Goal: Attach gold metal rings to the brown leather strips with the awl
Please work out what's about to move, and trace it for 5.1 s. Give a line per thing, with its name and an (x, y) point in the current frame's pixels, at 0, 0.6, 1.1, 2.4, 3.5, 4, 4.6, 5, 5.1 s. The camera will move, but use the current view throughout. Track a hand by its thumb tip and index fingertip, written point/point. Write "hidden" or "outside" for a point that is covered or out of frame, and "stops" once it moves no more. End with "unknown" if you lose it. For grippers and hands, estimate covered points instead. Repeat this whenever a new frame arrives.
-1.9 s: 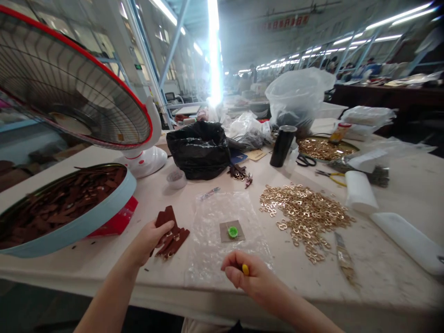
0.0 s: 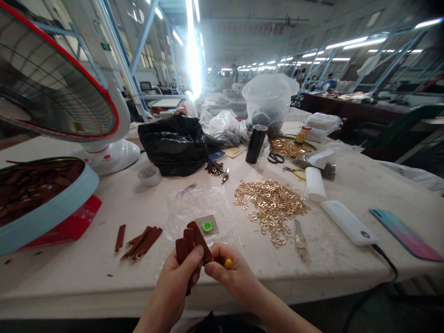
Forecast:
yellow-handled awl: (228, 264) (225, 263) (220, 282) (217, 270) (219, 267) (220, 278) (254, 219) (253, 223) (252, 222)
bunch of brown leather strips: (184, 250) (187, 253) (189, 254) (174, 259) (117, 251) (183, 252) (193, 243) (188, 247) (190, 246)
brown leather strip: (200, 241) (197, 239) (201, 241) (189, 241) (119, 240) hidden hidden hidden hidden
brown leather strip: hidden hidden hidden hidden hidden (188, 245) (185, 256) stops
left hand: (203, 245)/(197, 257) (209, 252)/(200, 263) (207, 251)/(199, 270) (192, 253)/(191, 269) (135, 240)/(139, 241) (192, 241)/(192, 241) (212, 246)/(202, 242) (208, 250)/(199, 249) (211, 251)/(202, 250)
right hand: (206, 268)/(212, 269) (204, 262)/(215, 269) (205, 270)/(211, 280) (200, 266)/(203, 271) (199, 267)/(201, 274) (209, 267)/(209, 279) (253, 220)/(252, 220) (255, 224)/(253, 222) (254, 223)/(253, 222)

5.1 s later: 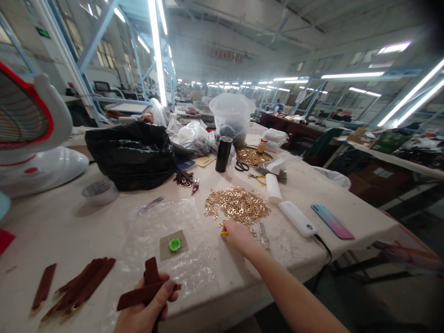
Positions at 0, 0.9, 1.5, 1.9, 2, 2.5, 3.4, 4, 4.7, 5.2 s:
yellow-handled awl: (224, 233) (206, 266) (207, 274) (202, 282) (202, 282) (200, 288) (202, 284) (201, 280) (200, 280) (207, 270)
bunch of brown leather strips: (151, 277) (162, 290) (154, 278) (161, 279) (161, 278) (157, 284) (166, 297) (166, 293) (163, 296) (155, 293)
brown leather strip: (142, 295) (164, 299) (145, 302) (153, 302) (154, 301) (157, 286) (175, 275) (196, 260) (196, 269) (185, 271)
gold metal ring: hidden (183, 265) (182, 281) (182, 285) (183, 285) (180, 283) hidden hidden hidden hidden
left hand: (177, 277)/(167, 278) (178, 279)/(175, 273) (175, 274)/(171, 281) (180, 277)/(177, 287) (180, 276)/(177, 286) (177, 283)/(174, 293) (183, 293)/(184, 291) (185, 288)/(183, 288) (181, 291)/(182, 287) (175, 291)/(170, 296)
right hand: (226, 234)/(225, 232) (185, 266)/(188, 270) (182, 279)/(188, 282) (184, 284)/(187, 287) (185, 283)/(187, 286) (182, 285)/(186, 294) (182, 290)/(185, 287) (183, 278)/(179, 279) (180, 284)/(179, 285) (193, 264)/(190, 281)

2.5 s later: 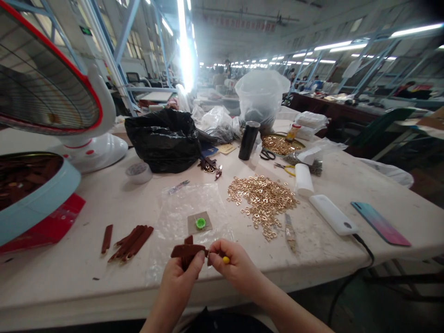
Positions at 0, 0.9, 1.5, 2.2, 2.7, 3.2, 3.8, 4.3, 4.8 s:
yellow-handled awl: (225, 260) (226, 257) (226, 253) (225, 254) (231, 246) (224, 214) (232, 220) (239, 229) (226, 240)
bunch of brown leather strips: (188, 250) (195, 261) (195, 258) (193, 260) (186, 257) (165, 249) (171, 249) (177, 251) (185, 252)
brown leather strip: (188, 252) (202, 245) (221, 236) (221, 244) (212, 244) (187, 231) (192, 228) (200, 228) (210, 233)
left hand: (206, 253)/(202, 260) (210, 261)/(210, 260) (212, 258)/(209, 258) (208, 259)/(208, 257) (203, 258)/(198, 262) (181, 243)/(176, 248) (186, 242)/(184, 250) (196, 246)/(192, 251) (203, 250)/(198, 255)
right hand: (209, 255)/(212, 262) (209, 259)/(211, 257) (210, 249)/(206, 250) (207, 254)/(206, 254) (219, 239)/(216, 253) (216, 205)/(212, 217) (233, 204)/(224, 220) (244, 212)/(231, 231) (208, 235)/(208, 248)

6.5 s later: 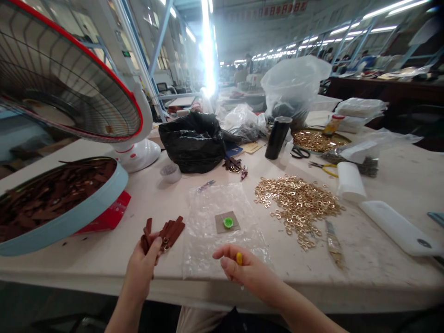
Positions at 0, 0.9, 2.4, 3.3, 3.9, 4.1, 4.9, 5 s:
yellow-handled awl: (239, 259) (250, 274) (259, 250) (257, 258) (239, 265) (240, 266) (243, 273) (245, 273)
bunch of brown leather strips: (146, 244) (230, 249) (227, 278) (220, 276) (207, 290) (204, 288) hidden hidden
brown leather strip: hidden (229, 236) (210, 256) (214, 255) (194, 263) (191, 273) (193, 283) (197, 286)
gold metal ring: hidden hidden (237, 253) (237, 254) (219, 266) (219, 269) (223, 280) (226, 282)
left hand: (164, 237)/(162, 234) (251, 250)/(244, 246) (234, 248)/(227, 243) (237, 253)/(233, 251) (209, 258)/(215, 260) (215, 262)/(211, 263) (211, 282)/(220, 286) (205, 276)/(212, 276)
right hand: (218, 261)/(215, 262) (241, 266)/(241, 265) (242, 255)/(246, 255) (239, 255)/(246, 260) (220, 267)/(229, 272) (218, 270)/(230, 275) (226, 282)/(233, 283) (229, 284)/(235, 283)

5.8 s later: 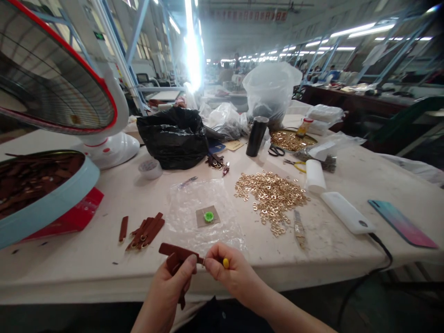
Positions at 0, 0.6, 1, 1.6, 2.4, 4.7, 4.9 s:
yellow-handled awl: (225, 263) (222, 259) (218, 264) (221, 259) (217, 276) hidden hidden
bunch of brown leather strips: (175, 268) (171, 271) (168, 273) (172, 264) outside hidden hidden
brown leather strip: (178, 253) (185, 246) (177, 256) (189, 242) (177, 264) hidden hidden
left hand: (195, 255)/(192, 266) (180, 271)/(175, 284) (189, 260)/(191, 257) (195, 259)/(192, 259) (70, 319)/(81, 306) unknown
right hand: (205, 262)/(211, 269) (203, 258)/(209, 263) (198, 265)/(206, 271) (207, 257)/(213, 267) (195, 278)/(205, 291) unknown

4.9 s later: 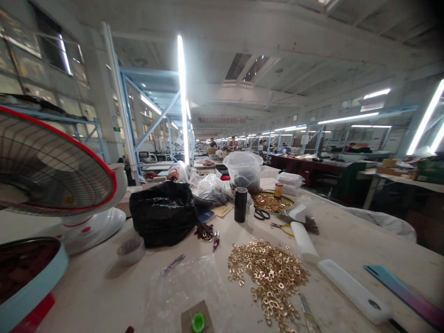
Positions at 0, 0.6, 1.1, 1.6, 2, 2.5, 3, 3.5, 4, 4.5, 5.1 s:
yellow-handled awl: hidden hidden outside outside (239, 306) (222, 304) (225, 303) (239, 325) (248, 332) outside outside

